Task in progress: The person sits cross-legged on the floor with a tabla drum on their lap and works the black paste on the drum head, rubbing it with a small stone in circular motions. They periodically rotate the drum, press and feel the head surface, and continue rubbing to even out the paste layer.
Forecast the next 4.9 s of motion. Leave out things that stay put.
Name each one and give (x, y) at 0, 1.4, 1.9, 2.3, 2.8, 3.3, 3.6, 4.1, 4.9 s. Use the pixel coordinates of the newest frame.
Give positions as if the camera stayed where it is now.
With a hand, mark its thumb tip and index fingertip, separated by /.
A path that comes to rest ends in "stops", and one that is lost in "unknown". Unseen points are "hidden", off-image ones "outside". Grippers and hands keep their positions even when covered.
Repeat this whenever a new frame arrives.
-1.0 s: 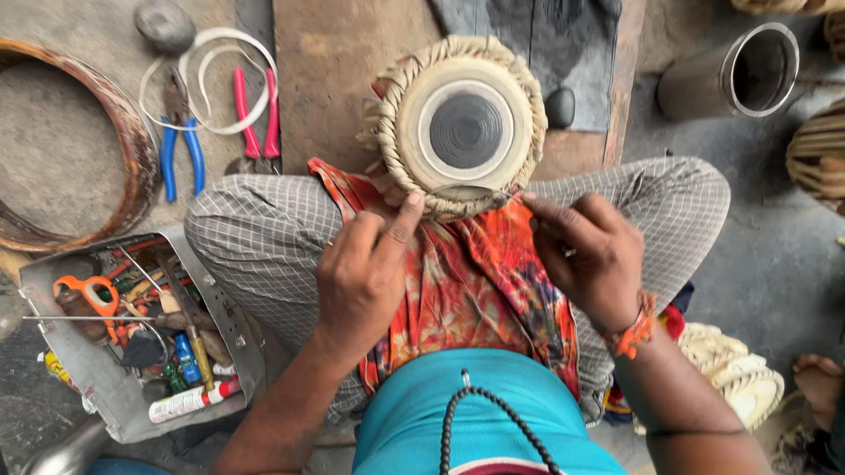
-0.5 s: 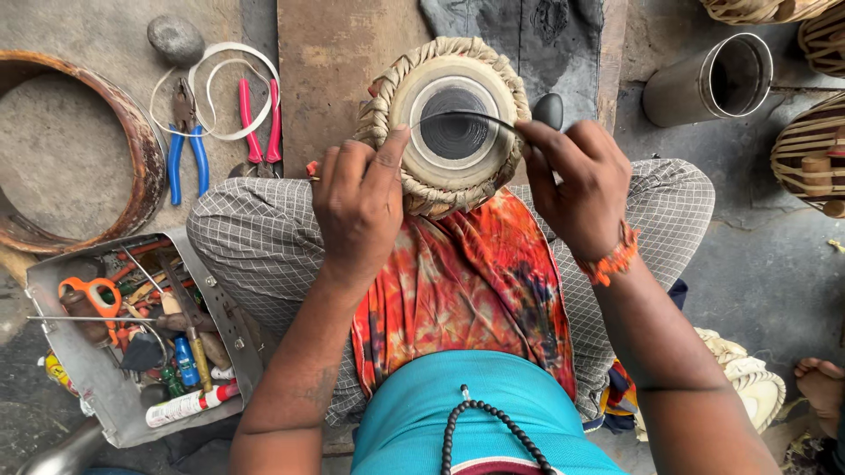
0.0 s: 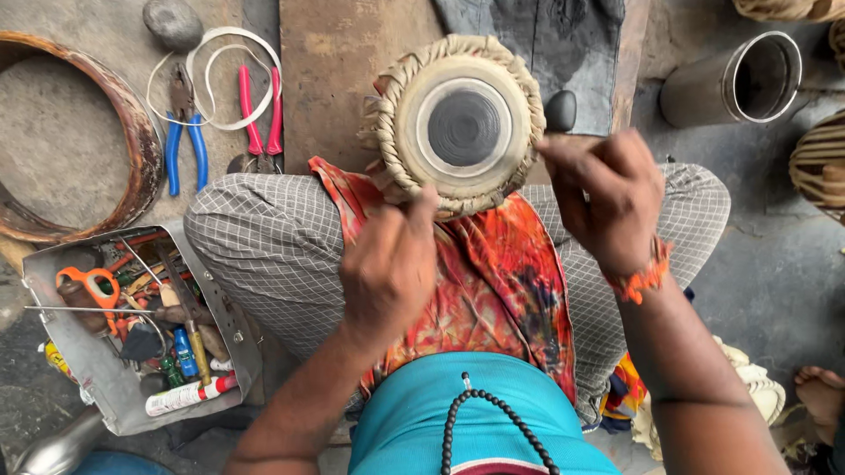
thin flexible metal scraper strip: (492, 190) (610, 1) outside outside outside outside stops
stained grey cloth: (552, 50) (552, 50) (522, 15) (524, 12) (532, 11) stops
left hand: (421, 216)/(426, 177) (529, 89)/(532, 55) outside outside (318, 10)/outside (427, 46)/(437, 32) (427, 34)/(432, 30) (401, 53)/(395, 46) (491, 40)/(496, 30)
right hand: (555, 158)/(541, 144) (633, 15)/(635, 8) outside outside (702, 53)/(708, 43) (739, 71)/(729, 59) (736, 189)/(753, 197) (614, 275)/(613, 266) (467, 215)/(476, 134)

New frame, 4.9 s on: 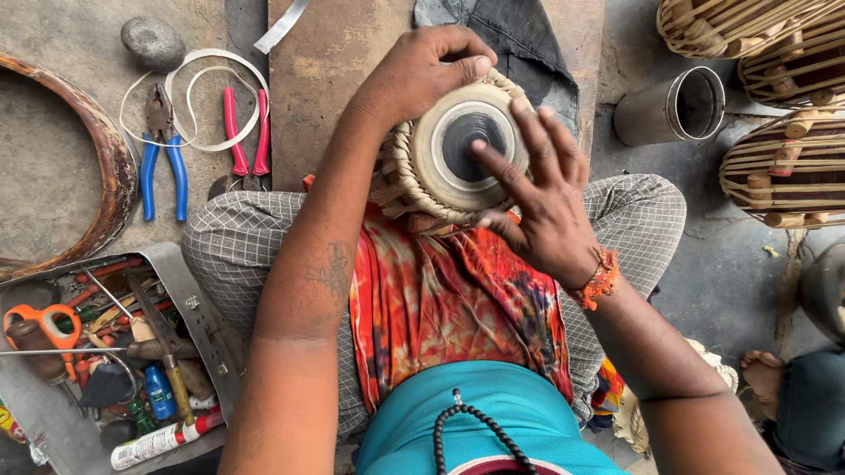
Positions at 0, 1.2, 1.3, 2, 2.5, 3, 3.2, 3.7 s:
tabla drum with black center: (462, 149) (465, 144) (465, 141) (465, 142) (462, 144) (474, 137) (474, 149) (484, 145)
left hand: (486, 66)/(488, 57) (471, 59)/(462, 20) (475, 62)/(476, 37) (456, 54)/(457, 51) (432, 39)/(449, 53) (435, 45)/(446, 65) (432, 53)/(425, 72) (537, 173)/(538, 84)
right hand: (475, 224)/(480, 149) (478, 208)/(482, 141) (471, 207)/(476, 140) (465, 199)/(478, 133) (440, 106)/(447, 30) (447, 77)/(444, 29) (488, 25)/outside (686, 102)/(684, 92)

